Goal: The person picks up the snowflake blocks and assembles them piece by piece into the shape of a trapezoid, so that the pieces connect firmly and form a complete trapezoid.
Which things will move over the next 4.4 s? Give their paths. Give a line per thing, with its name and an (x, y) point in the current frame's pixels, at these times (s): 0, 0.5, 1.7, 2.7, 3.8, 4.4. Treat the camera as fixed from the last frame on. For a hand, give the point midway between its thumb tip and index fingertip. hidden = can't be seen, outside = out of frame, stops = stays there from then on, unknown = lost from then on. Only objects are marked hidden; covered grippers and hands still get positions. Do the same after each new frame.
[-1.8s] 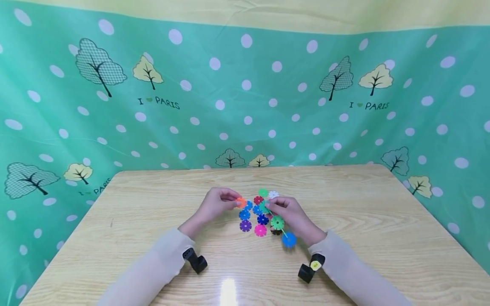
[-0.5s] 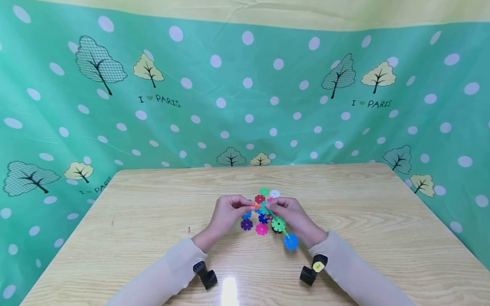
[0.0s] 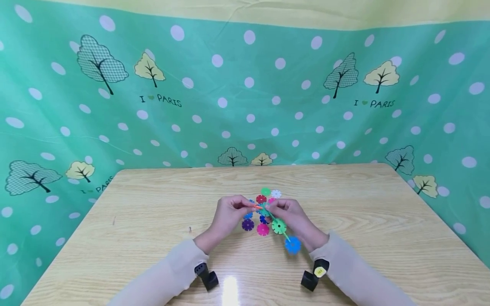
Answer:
left hand: (253, 209) (252, 206) (235, 198) (235, 206) (234, 206) (247, 207)

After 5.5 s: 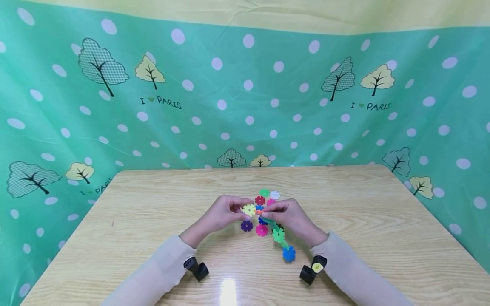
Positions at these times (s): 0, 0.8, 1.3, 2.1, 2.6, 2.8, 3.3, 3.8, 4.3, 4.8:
yellow snowflake block: (250, 210) (251, 211) (251, 209) (254, 207) (254, 207) (254, 208) (254, 207) (255, 206) (257, 204) (258, 203)
purple snowflake block: (247, 226) (247, 226) (247, 226) (247, 226) (246, 227) (246, 229) (246, 229) (244, 229) (241, 225) (241, 212)
left hand: (248, 212) (251, 213) (250, 212) (242, 224) (245, 228) (245, 229) (245, 230) (244, 230) (240, 226) (238, 213)

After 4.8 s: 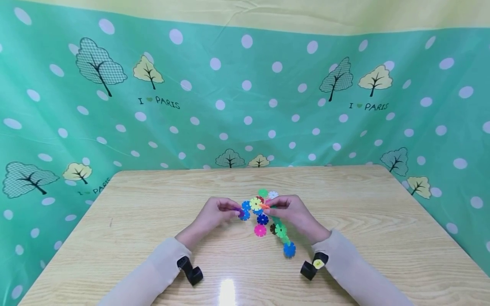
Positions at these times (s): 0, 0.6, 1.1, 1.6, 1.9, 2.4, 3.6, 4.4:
chain of green and blue snowflake blocks: (281, 231) (282, 232) (282, 231) (282, 232) (280, 232) (275, 242) (281, 246) (280, 247)
orange snowflake block: (265, 207) (265, 206) (264, 208) (264, 208) (263, 207) (264, 214) (271, 218) (271, 219)
yellow snowflake block: (256, 203) (255, 204) (255, 205) (255, 206) (255, 205) (257, 209) (262, 212) (262, 213)
purple snowflake block: (240, 212) (244, 200) (245, 201) (247, 202) (247, 201) (250, 203) hidden hidden
left hand: (237, 214) (241, 201) (242, 202) (244, 203) (245, 202) (245, 202) (240, 215) (241, 216)

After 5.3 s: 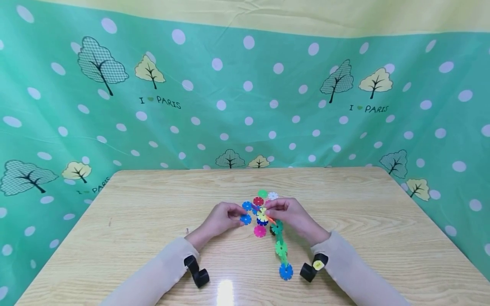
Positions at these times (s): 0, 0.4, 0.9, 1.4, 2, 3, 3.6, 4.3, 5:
chain of green and blue snowflake blocks: (281, 249) (281, 248) (283, 249) (285, 247) (285, 246) (291, 247) (291, 246) (274, 260) (276, 270)
orange snowflake block: (272, 220) (272, 220) (272, 221) (274, 220) (273, 219) (278, 221) (278, 220) (271, 230) (277, 238)
yellow snowflake block: (262, 215) (262, 214) (262, 215) (264, 214) (264, 215) (268, 217) (269, 216) (264, 221) (270, 227)
blue snowflake block: (246, 219) (245, 223) (244, 222) (244, 209) (247, 203) (255, 208) (257, 207) (257, 207) (260, 210)
left hand: (242, 220) (244, 224) (244, 225) (242, 209) (245, 200) (252, 204) (253, 205) (252, 200) (249, 199)

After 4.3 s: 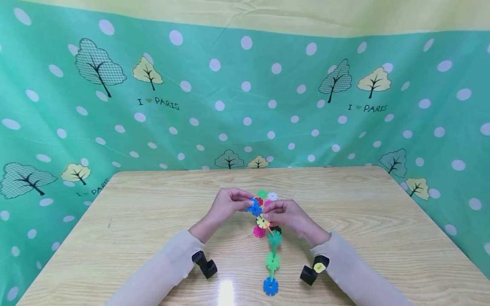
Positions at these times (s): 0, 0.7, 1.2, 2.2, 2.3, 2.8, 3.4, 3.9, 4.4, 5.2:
chain of green and blue snowflake blocks: (273, 261) (275, 270) (276, 274) (274, 276) (271, 276) (267, 273) (237, 257) (225, 237) stops
orange snowflake block: (270, 230) (275, 238) (277, 240) (276, 242) (275, 242) (272, 241) (258, 235) (249, 228) (247, 229) (245, 231)
yellow snowflake block: (263, 222) (269, 228) (272, 231) (271, 231) (270, 232) (269, 231) (259, 225) (253, 220) (251, 223) (250, 225)
left hand: (251, 201) (247, 200) (244, 205) (245, 213) (244, 213) (243, 214) (243, 206) (250, 209) (253, 211) (256, 216)

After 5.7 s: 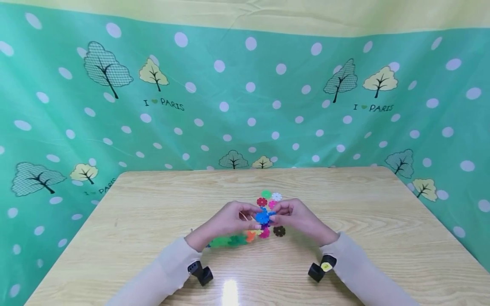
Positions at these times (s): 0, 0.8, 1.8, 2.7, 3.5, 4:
chain of green and blue snowflake blocks: (224, 241) (230, 253) (231, 255) (231, 256) (232, 258) (233, 253)
orange snowflake block: (250, 236) (265, 246) (267, 248) (266, 250) (268, 249) (268, 243)
yellow snowflake block: (256, 232) (271, 238) (273, 241) (272, 241) (273, 240) (273, 235)
blue snowflake block: (266, 216) (284, 225) (286, 227) (286, 226) (286, 226) (287, 221)
blue snowflake block: (261, 218) (277, 227) (278, 230) (278, 230) (279, 229) (279, 224)
red snowflake block: (262, 202) (262, 202) (262, 202) (261, 204) (257, 205) (249, 202)
left hand: (259, 221) (247, 207) (257, 203) (259, 204) (258, 207) (248, 206)
right hand: (267, 220) (284, 229) (285, 230) (285, 230) (286, 230) (286, 224)

